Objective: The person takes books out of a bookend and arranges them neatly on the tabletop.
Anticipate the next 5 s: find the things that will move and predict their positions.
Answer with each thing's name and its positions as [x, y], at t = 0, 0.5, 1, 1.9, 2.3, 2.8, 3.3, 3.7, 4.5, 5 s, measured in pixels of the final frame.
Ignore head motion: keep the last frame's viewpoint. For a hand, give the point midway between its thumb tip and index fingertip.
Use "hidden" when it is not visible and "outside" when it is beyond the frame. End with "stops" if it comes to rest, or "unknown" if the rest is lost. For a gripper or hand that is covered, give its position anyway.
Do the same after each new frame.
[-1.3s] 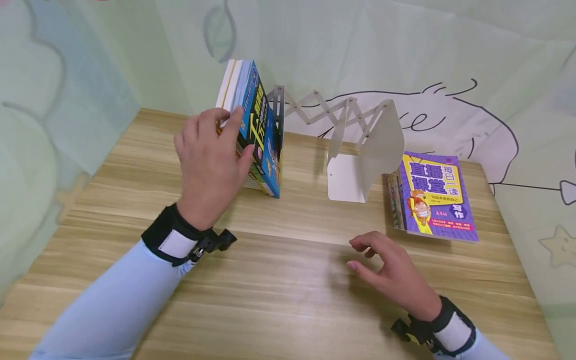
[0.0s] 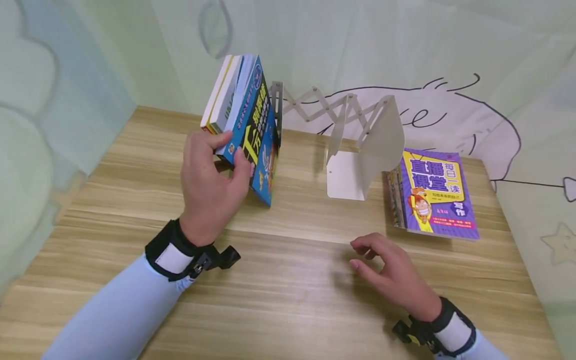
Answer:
blue book with rabbit cover: [253, 132] [288, 182] [315, 245] [320, 241] [319, 246] stops
left hand: [224, 144] [228, 165] [270, 200] [262, 180] [264, 187] [263, 189] [265, 191] [269, 196] [277, 216] [251, 172]
right hand: [340, 253] [342, 247] [337, 246] [346, 252] [341, 251] [338, 252] [342, 249] [345, 239] [343, 235] [340, 239]

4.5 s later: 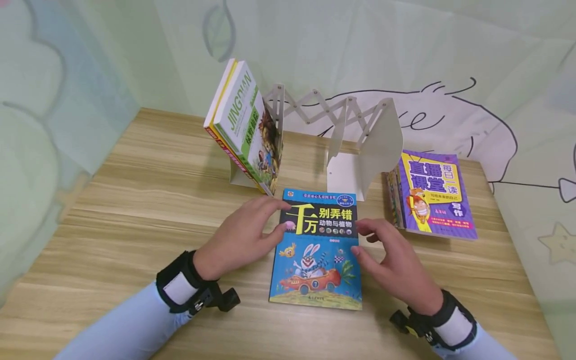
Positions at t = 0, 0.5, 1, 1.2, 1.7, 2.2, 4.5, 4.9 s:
white and green book with lion cover: [250, 126] [250, 126] [250, 126] [255, 127] [260, 128] [257, 131] [315, 243] [321, 238]
left hand: [279, 216] [253, 171] [222, 127] [228, 127] [240, 135] [239, 156] [255, 227] [252, 193]
right hand: [343, 234] [340, 238] [339, 240] [337, 241] [336, 245] [335, 247] [334, 249] [337, 256]

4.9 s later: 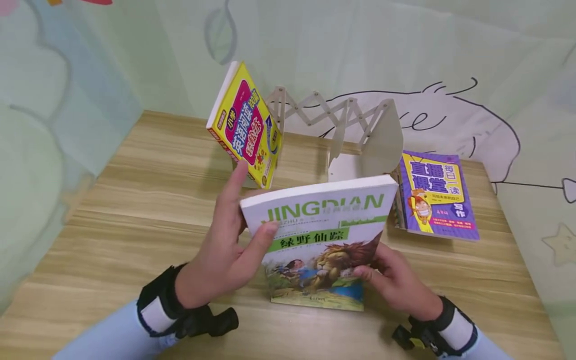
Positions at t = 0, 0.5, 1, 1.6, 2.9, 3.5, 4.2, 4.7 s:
white and green book with lion cover: [321, 238] [348, 206] [344, 215] [340, 225] [319, 246] stops
left hand: [253, 193] [283, 214] [285, 235] [276, 219] [268, 198] [273, 198] [213, 137] [225, 133]
right hand: [338, 257] [352, 245] [360, 237] [362, 234] [340, 245] [348, 219] [342, 224] [341, 227]

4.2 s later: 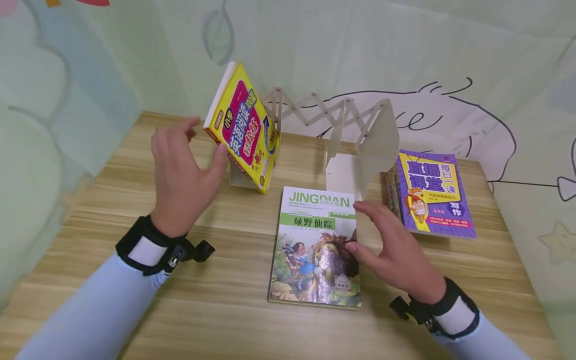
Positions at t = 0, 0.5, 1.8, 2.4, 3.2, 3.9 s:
yellow English reading book: [245, 126] [245, 125] [236, 149] [313, 237] [332, 215] hidden
left hand: [210, 137] [222, 133] [192, 160] [263, 228] [250, 171] unknown
right hand: [339, 223] [338, 226] [347, 226] [336, 232] [353, 233] unknown

